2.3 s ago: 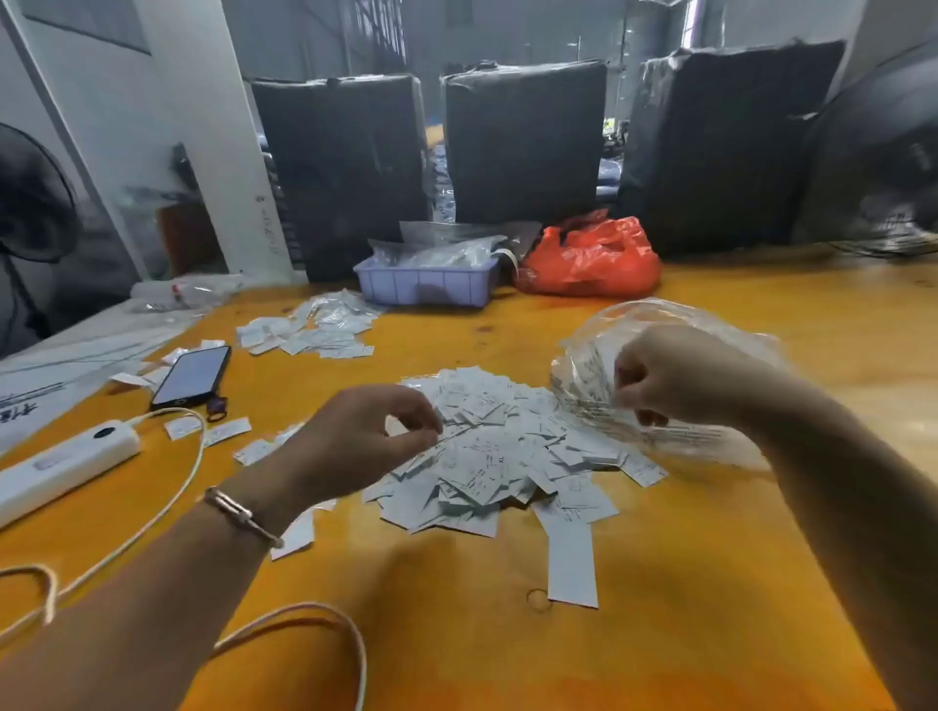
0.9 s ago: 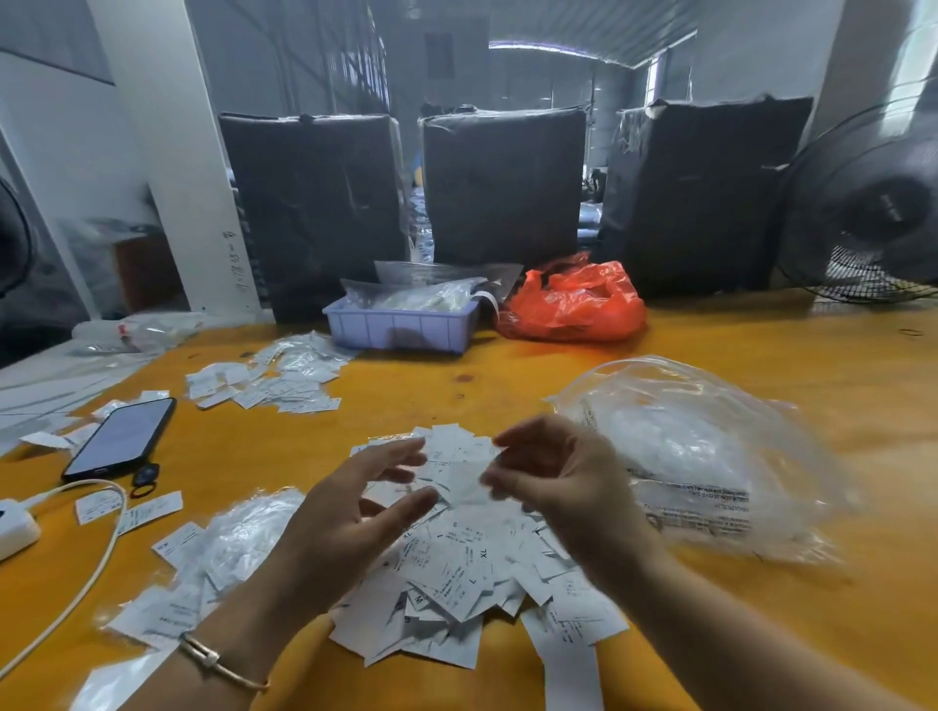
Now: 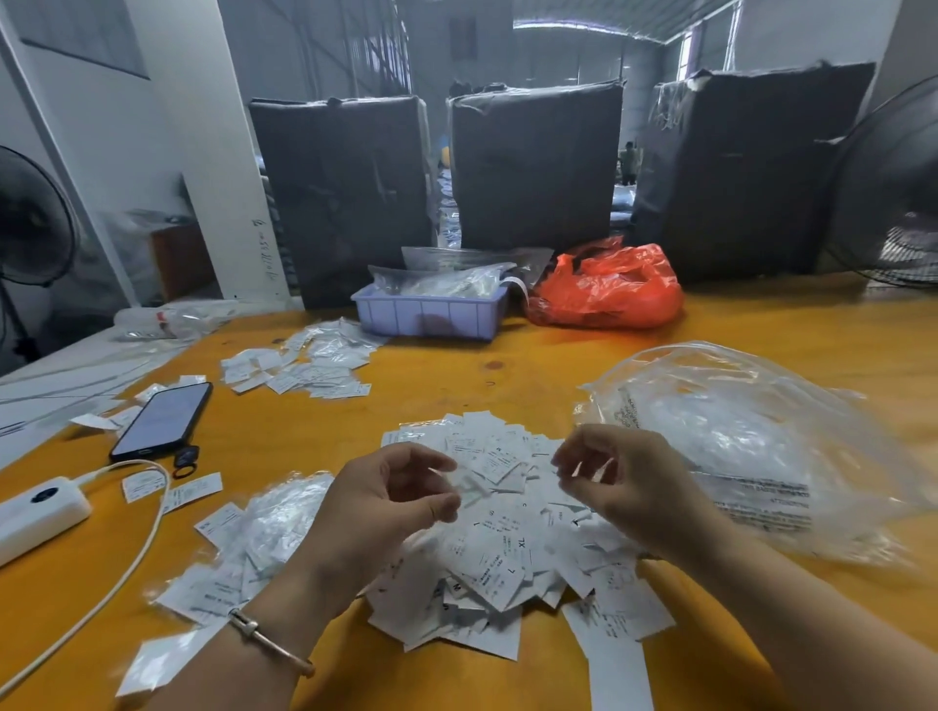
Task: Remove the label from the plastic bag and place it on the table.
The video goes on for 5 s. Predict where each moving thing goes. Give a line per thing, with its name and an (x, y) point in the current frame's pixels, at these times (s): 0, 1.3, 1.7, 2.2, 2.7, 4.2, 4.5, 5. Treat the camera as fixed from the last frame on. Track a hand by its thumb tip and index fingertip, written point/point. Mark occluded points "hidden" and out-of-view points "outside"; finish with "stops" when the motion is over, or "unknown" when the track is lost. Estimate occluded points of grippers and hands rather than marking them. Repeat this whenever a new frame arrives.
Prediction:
small clear plastic pouch: (460, 478) (436, 482) (454, 493) (461, 492) (476, 482) (481, 497) stops
white printed label: hidden (550, 472) (557, 452) (576, 466) (550, 435) (536, 429) (527, 439) (522, 447)
left hand: (455, 502)/(451, 470) (463, 494)/(466, 476) (467, 506)/(438, 488) (461, 502)/(463, 496) (484, 497)/(483, 480) (491, 504)/(485, 502) stops
right hand: (559, 480)/(553, 471) (551, 490)/(545, 460) (568, 442)/(561, 468) (566, 468)/(549, 431) (546, 452)/(543, 444) (546, 439)/(537, 447) (538, 451)/(530, 455) (530, 455)/(524, 458)

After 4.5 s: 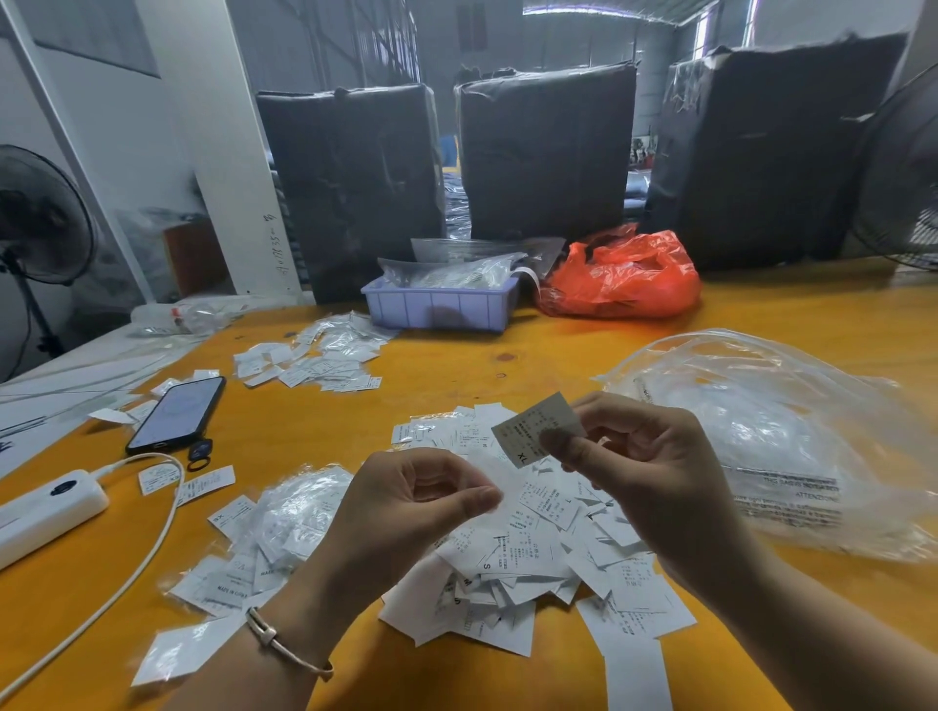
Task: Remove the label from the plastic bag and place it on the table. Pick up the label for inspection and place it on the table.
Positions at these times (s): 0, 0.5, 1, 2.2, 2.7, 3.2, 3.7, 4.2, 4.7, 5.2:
small clear plastic pouch: (490, 490) (486, 491) (485, 495) (485, 512) (454, 502) (320, 506) hidden hidden hidden hidden
white printed label: (538, 430) (533, 438) (526, 456) (486, 515) (454, 505) (320, 509) hidden hidden hidden hidden
left hand: (502, 499)/(495, 496) (502, 498)/(495, 498) (502, 498)/(495, 499) (496, 487)/(499, 493) (464, 474)/(466, 478) (320, 501)/(309, 488) (492, 510)/(501, 491) (476, 515)/(486, 500) (479, 509)/(488, 495) (505, 479)/(487, 416)
right hand: (549, 442)/(540, 446) (541, 447)/(534, 450) (532, 460)/(533, 467) (500, 496)/(502, 455) (517, 469)/(520, 471) (554, 471)/(554, 463) (680, 422)/(701, 403) (697, 420)/(711, 430) (665, 410)/(685, 390) (572, 420)/(564, 427)

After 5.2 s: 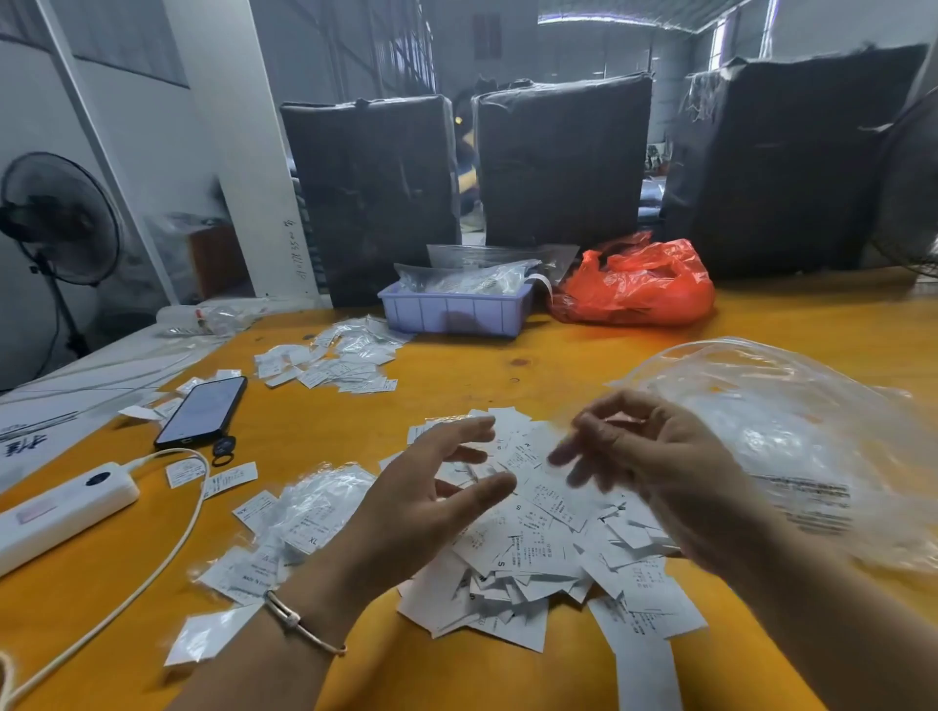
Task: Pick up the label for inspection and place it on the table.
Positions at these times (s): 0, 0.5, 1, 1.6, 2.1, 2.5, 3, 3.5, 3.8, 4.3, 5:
small clear plastic pouch: (539, 452) (464, 456) (462, 447) (473, 454) (497, 489) (503, 495) (506, 497) (523, 514) (516, 471) (486, 496) (360, 501)
white printed label: hidden hidden (477, 547) (564, 456) (550, 442) (546, 447) (538, 471) (533, 507) (518, 465) (486, 496) (360, 504)
left hand: (521, 479)/(503, 419) (466, 445)/(447, 473) (451, 454)/(445, 446) (475, 473)/(470, 465) (506, 507)/(501, 488) (510, 512)/(503, 495) (511, 512)/(509, 496) (512, 516)/(514, 515) (507, 490)/(512, 488) (490, 479)/(496, 479) (355, 485)/(354, 488)
right hand: (587, 424)/(578, 431) (542, 501)/(536, 494) (459, 566)/(474, 517) (569, 469)/(576, 449) (554, 441)/(551, 430) (550, 442)/(548, 438) (547, 462)/(543, 461) (542, 488)/(536, 491) (510, 482)/(512, 401) (518, 495)/(502, 438) (691, 440)/(698, 437)

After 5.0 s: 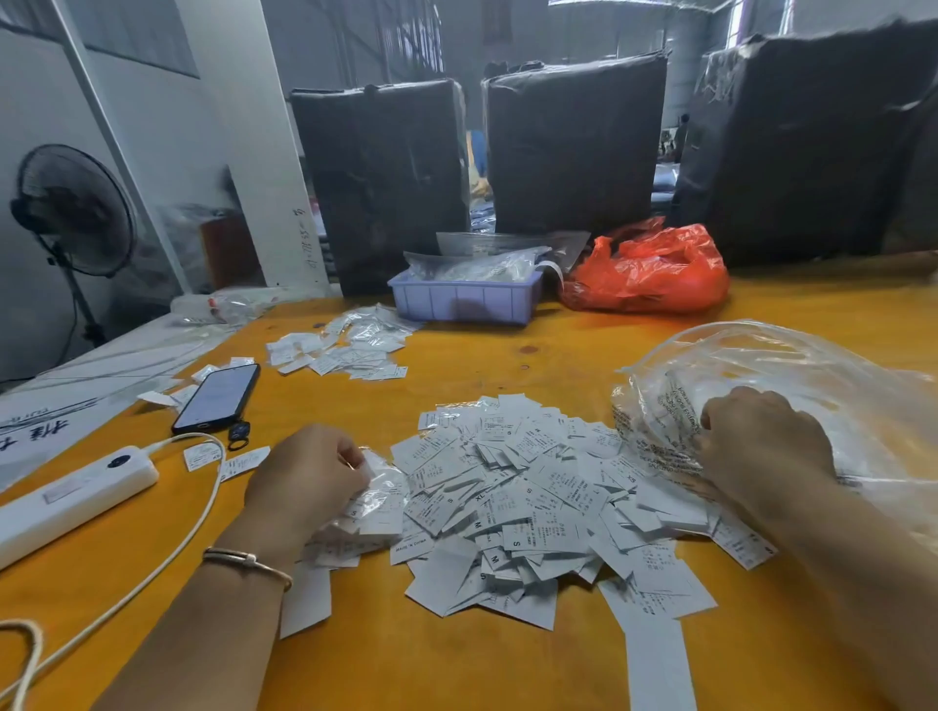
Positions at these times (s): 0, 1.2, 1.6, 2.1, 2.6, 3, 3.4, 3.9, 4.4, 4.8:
small clear plastic pouch: hidden hidden (532, 450) (463, 443) (454, 445) (475, 451) (492, 466) (505, 467) (507, 468) (515, 471)
white printed label: hidden hidden hidden hidden (500, 495) (533, 472) (564, 441) (562, 428) (569, 423) (544, 498)
left hand: (367, 468)/(366, 471) (461, 457)/(467, 456) (511, 454)/(515, 408) (474, 434)/(457, 451) (468, 461)/(463, 425) (474, 475)/(478, 429) (499, 481)/(502, 462) (510, 491)/(495, 464) (509, 475)/(497, 464) (524, 474)/(504, 467)
right hand: (703, 426)/(711, 422) (704, 368)/(717, 361) (569, 445)/(552, 439) (568, 472)/(566, 463) (516, 509)/(521, 514) (559, 466)/(547, 464) (570, 447)/(575, 381) (553, 443)/(559, 424) (561, 432)/(571, 359) (513, 483)/(519, 487)

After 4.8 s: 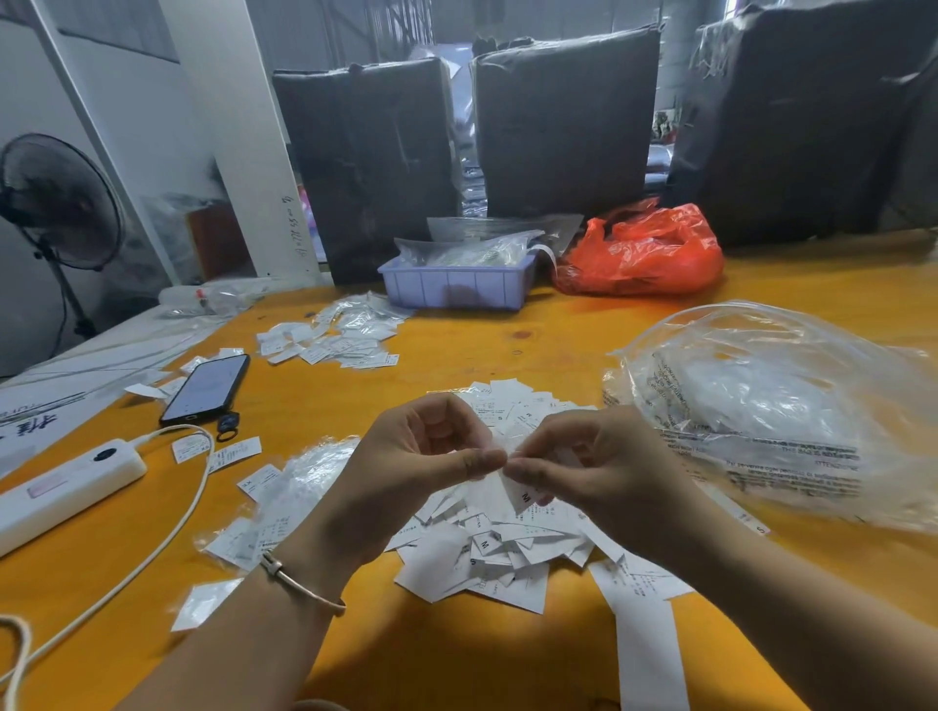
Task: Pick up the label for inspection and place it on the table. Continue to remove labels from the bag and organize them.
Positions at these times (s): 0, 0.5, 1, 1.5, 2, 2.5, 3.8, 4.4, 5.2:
small clear plastic pouch: (501, 454) (508, 455) (510, 460) (508, 464) (506, 465) (473, 455) hidden hidden hidden
small clear plastic pouch: hidden hidden hidden hidden hidden hidden hidden (700, 345) (515, 456)
white printed label: (531, 481) (552, 429) (559, 394) (546, 425) (508, 463) (473, 455) hidden hidden hidden
left hand: (510, 458)/(490, 450) (497, 446)/(504, 445) (503, 458)/(509, 451) (504, 455)/(510, 453) (510, 447)/(516, 454) (479, 424)/(489, 426) (462, 481)/(463, 470) (468, 481)/(469, 472) (506, 471)/(497, 395)
right hand: (499, 467)/(506, 471) (553, 420)/(535, 411) (559, 400)/(558, 349) (554, 406)/(536, 391) (522, 431)/(498, 374) (512, 445)/(511, 377) (682, 397)/(711, 392) (706, 339)/(706, 336) (536, 423)/(541, 464)

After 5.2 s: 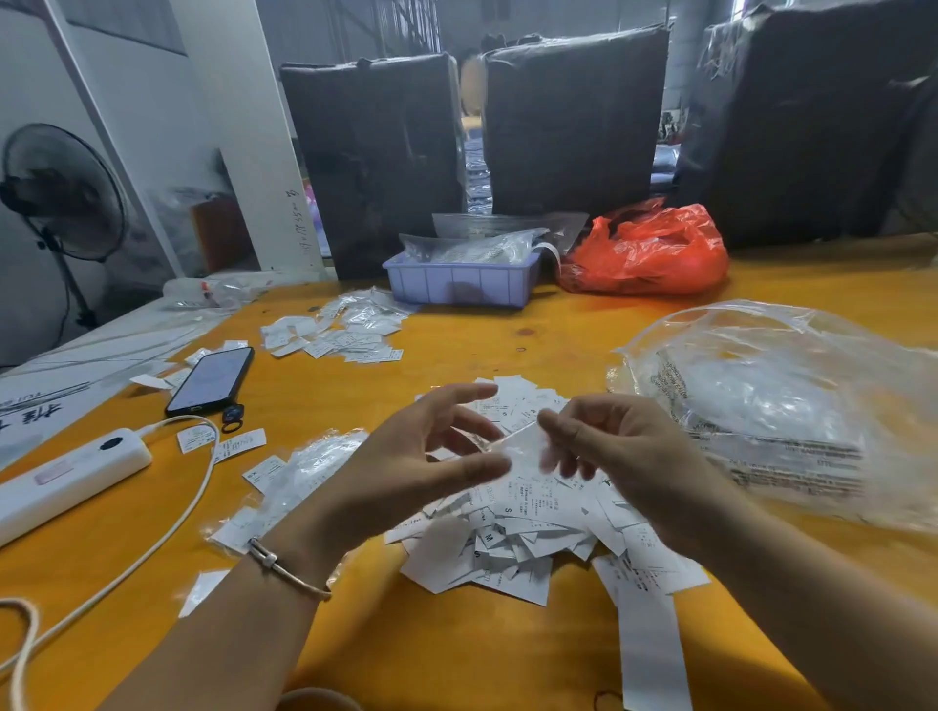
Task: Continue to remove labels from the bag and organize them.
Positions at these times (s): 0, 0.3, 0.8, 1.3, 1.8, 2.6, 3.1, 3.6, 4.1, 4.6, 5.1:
small clear plastic pouch: (522, 450) (513, 450) (483, 420) (474, 434) (498, 441) (510, 442) (509, 494) (492, 425) (495, 432) (492, 435) (504, 468)
white printed label marked S: (536, 495) (536, 495) (536, 495) (538, 504) (560, 440) (588, 484) (580, 517) (590, 380) (576, 407) (570, 420) (554, 461)
left hand: (513, 465)/(504, 390) (509, 461)/(514, 451) (461, 430)/(473, 435) (478, 474)/(485, 429) (484, 439)/(488, 436) (497, 433)/(498, 440) (520, 504)/(513, 497) (491, 445)/(480, 445) (492, 443)/(490, 443) (490, 447)/(490, 445) (505, 470)/(505, 467)
right hand: (544, 418)/(547, 459) (526, 431)/(537, 474) (539, 481)/(556, 460) (523, 518)/(531, 480) (541, 444)/(543, 450) (529, 444)/(534, 459) (506, 484)/(519, 488) (578, 401)/(577, 360) (564, 412)/(558, 404) (557, 426)/(555, 423) (543, 467)/(543, 467)

